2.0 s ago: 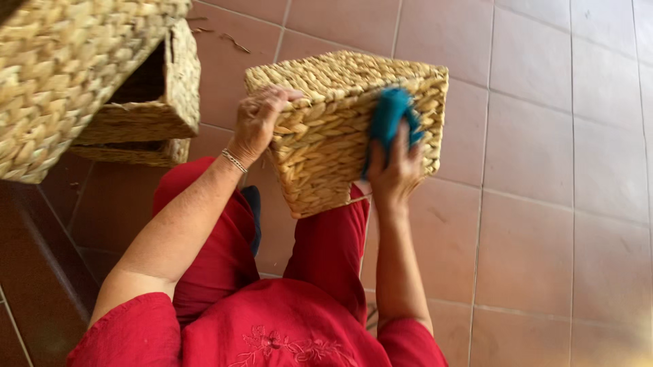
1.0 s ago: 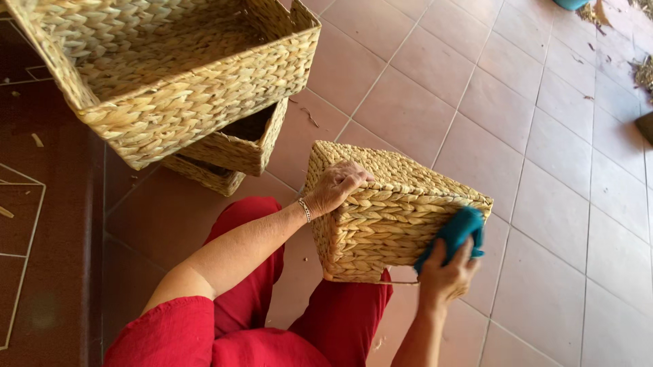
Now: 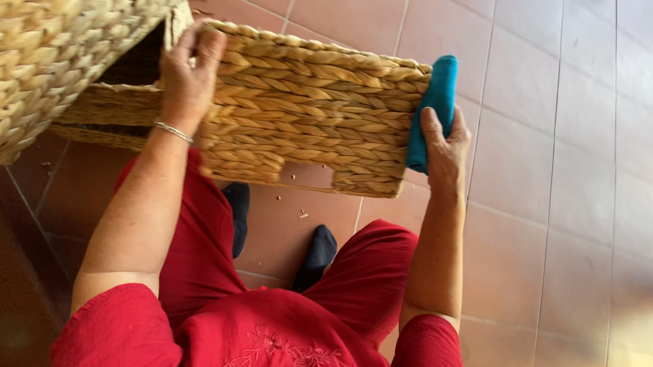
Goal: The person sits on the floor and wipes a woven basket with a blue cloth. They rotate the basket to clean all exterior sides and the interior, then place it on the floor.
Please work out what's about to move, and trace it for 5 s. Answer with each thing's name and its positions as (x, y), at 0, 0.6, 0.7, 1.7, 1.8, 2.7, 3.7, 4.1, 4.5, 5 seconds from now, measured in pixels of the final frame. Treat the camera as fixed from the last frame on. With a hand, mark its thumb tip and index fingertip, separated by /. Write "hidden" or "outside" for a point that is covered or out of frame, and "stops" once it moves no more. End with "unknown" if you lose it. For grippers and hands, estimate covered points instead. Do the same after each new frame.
woven rectangular basket: (311, 110) (256, 155) (258, 156) (268, 158) (274, 155) (273, 170) (278, 159) (281, 147) stops
blue cloth: (434, 110) (383, 196) (319, 181) (381, 191) (388, 193) (274, 96) (295, 139) (355, 144) (384, 177) (351, 168)
left hand: (219, 40)/(216, 27) (187, 42)/(191, 43) (184, 54)/(189, 40) (233, 54)/(226, 52) (243, 49)/(240, 49) (252, 169)/(222, 110) (274, 133)/(251, 92) (272, 121)/(250, 74) (268, 117)/(247, 70) (258, 113)/(243, 73)
right hand: (428, 112)/(430, 105) (378, 209)/(385, 186) (313, 200)/(327, 167) (382, 173)/(381, 176) (385, 178)/(393, 182) (275, 102)/(279, 75) (296, 148)/(304, 124) (351, 146)/(366, 136) (380, 171)/(397, 169) (343, 171)/(365, 162)

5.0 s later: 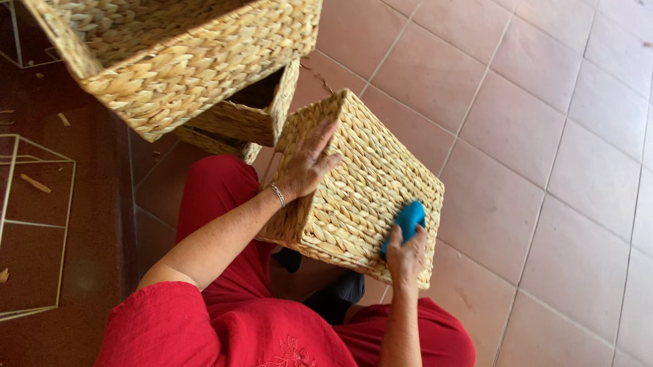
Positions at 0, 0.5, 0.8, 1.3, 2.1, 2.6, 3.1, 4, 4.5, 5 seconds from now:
woven rectangular basket: (350, 189) (343, 219) (339, 219) (341, 211) (357, 207) (369, 207) (372, 207) (366, 195) (383, 183) (405, 162)
blue cloth: (405, 225) (382, 229) (427, 282) (299, 211) (383, 216) (418, 173) (416, 242) (428, 249) (462, 259) (458, 290)
left hand: (337, 154)/(334, 120) (314, 170)/(311, 136) (301, 166)/(302, 135) (291, 163)/(294, 136) (308, 254)/(295, 188) (316, 266)/(310, 207) (314, 247)/(311, 200) (331, 273)/(321, 203) (374, 265)/(369, 203) (411, 199)/(415, 152)
right hand: (397, 227)/(421, 223) (371, 247)/(389, 232) (418, 277)/(438, 279) (283, 249)/(309, 225) (368, 225)/(392, 212) (406, 183)/(424, 170) (408, 242)/(427, 241) (422, 256)/(439, 249) (461, 263)/(481, 262) (482, 288)/(462, 279)

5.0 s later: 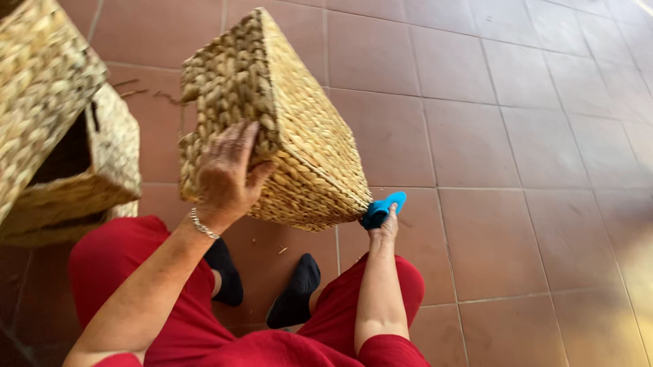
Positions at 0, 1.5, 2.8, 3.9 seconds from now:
woven rectangular basket: (270, 133) (283, 173) (277, 174) (277, 175)
blue cloth: (382, 210) (284, 154) (365, 152) (300, 151)
left hand: (275, 165)/(253, 122) (207, 179)/(182, 155) stops
right hand: (395, 198)/(381, 199) (282, 179)/(288, 155) (343, 169)/(366, 160) (295, 182)/(305, 154)

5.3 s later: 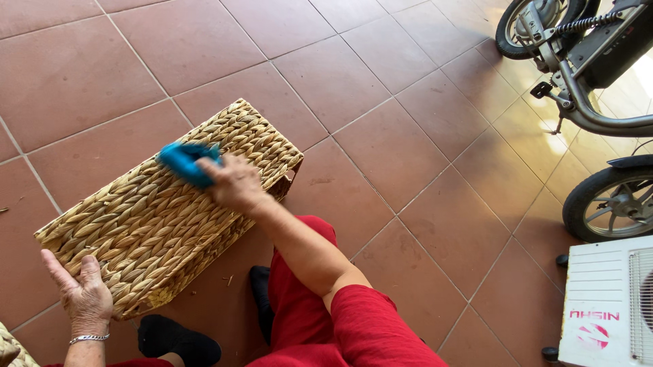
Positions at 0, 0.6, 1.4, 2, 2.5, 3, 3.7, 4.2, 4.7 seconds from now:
woven rectangular basket: (171, 207) (174, 206) (191, 169) (176, 181) (185, 175) (185, 178) (181, 199) (169, 207) (167, 207)
blue cloth: (190, 163) (107, 246) (117, 189) (246, 104) (108, 211) (255, 112) (183, 189) (244, 145) (188, 182)
left hand: (90, 256)/(40, 252) (80, 258)/(40, 251) (94, 215)/(59, 212) (89, 217)/(56, 215) (81, 219)/(51, 214) (91, 229)/(63, 227) (80, 256)/(52, 247) (69, 265)/(46, 254) (68, 266)/(43, 253)
right hand: (211, 185)/(194, 162) (146, 255)/(115, 243) (144, 215)/(124, 182) (250, 124)/(256, 98) (144, 229)/(120, 202) (254, 131)/(262, 107) (212, 208)/(194, 185) (241, 173)/(249, 145) (202, 215)/(199, 182)

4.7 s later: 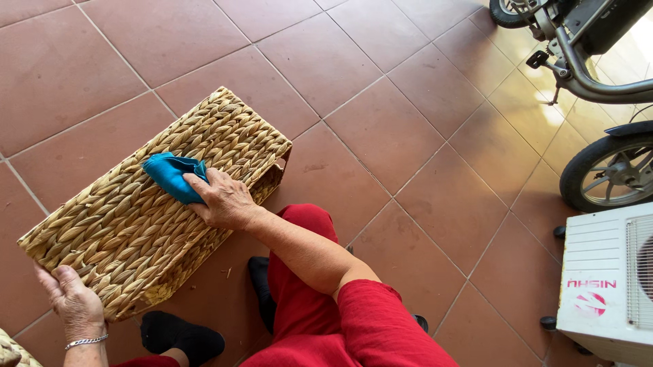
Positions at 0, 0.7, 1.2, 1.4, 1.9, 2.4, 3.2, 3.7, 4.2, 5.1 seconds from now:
woven rectangular basket: (158, 202) (157, 202) (157, 202) (156, 202) (155, 203) (157, 203) (159, 202) (162, 201) (183, 177) (181, 191)
blue cloth: (174, 175) (174, 175) (174, 176) (173, 176) (172, 176) (173, 177) (145, 202) (231, 128) (94, 228) (143, 182)
left hand: (60, 267)/(34, 255) (59, 268)/(33, 256) (58, 268)/(32, 260) (57, 268)/(33, 258) (56, 269)/(29, 258) (57, 267)/(32, 259) (61, 260)/(40, 257) (66, 261)/(48, 255) (71, 234)/(46, 229) (67, 248)/(64, 246)
right hand: (192, 209)/(185, 175) (186, 215)/(183, 175) (187, 213)/(184, 175) (186, 213)/(183, 175) (185, 213)/(180, 175) (189, 212)/(181, 175) (178, 226)/(161, 207) (241, 148)/(239, 128) (135, 242)/(113, 216) (165, 209)/(153, 195)

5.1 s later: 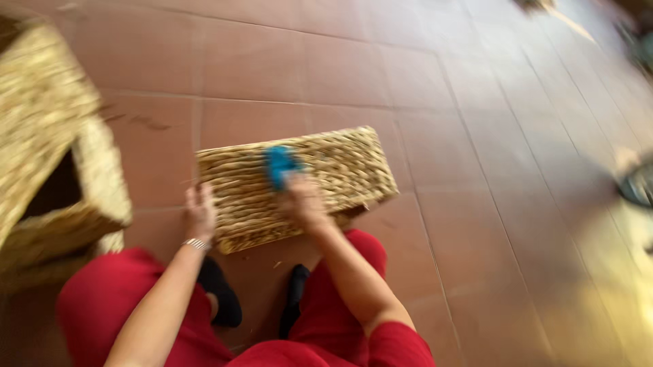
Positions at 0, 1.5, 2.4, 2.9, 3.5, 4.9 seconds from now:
woven rectangular basket: (294, 187) (266, 187) (268, 188) (265, 187) (268, 188) (294, 185)
blue cloth: (283, 166) (320, 176) (322, 169) (241, 201) (344, 168) (270, 150)
left hand: (206, 182)/(201, 179) (183, 203)/(179, 205) (190, 207)/(185, 207) (186, 207)/(181, 206) (187, 207)/(189, 208) (205, 205)/(207, 198)
right hand: (282, 193)/(283, 179) (313, 199)/(323, 182) (323, 191)/(329, 178) (251, 224)/(253, 204) (326, 185)/(337, 181) (287, 163)/(281, 149)

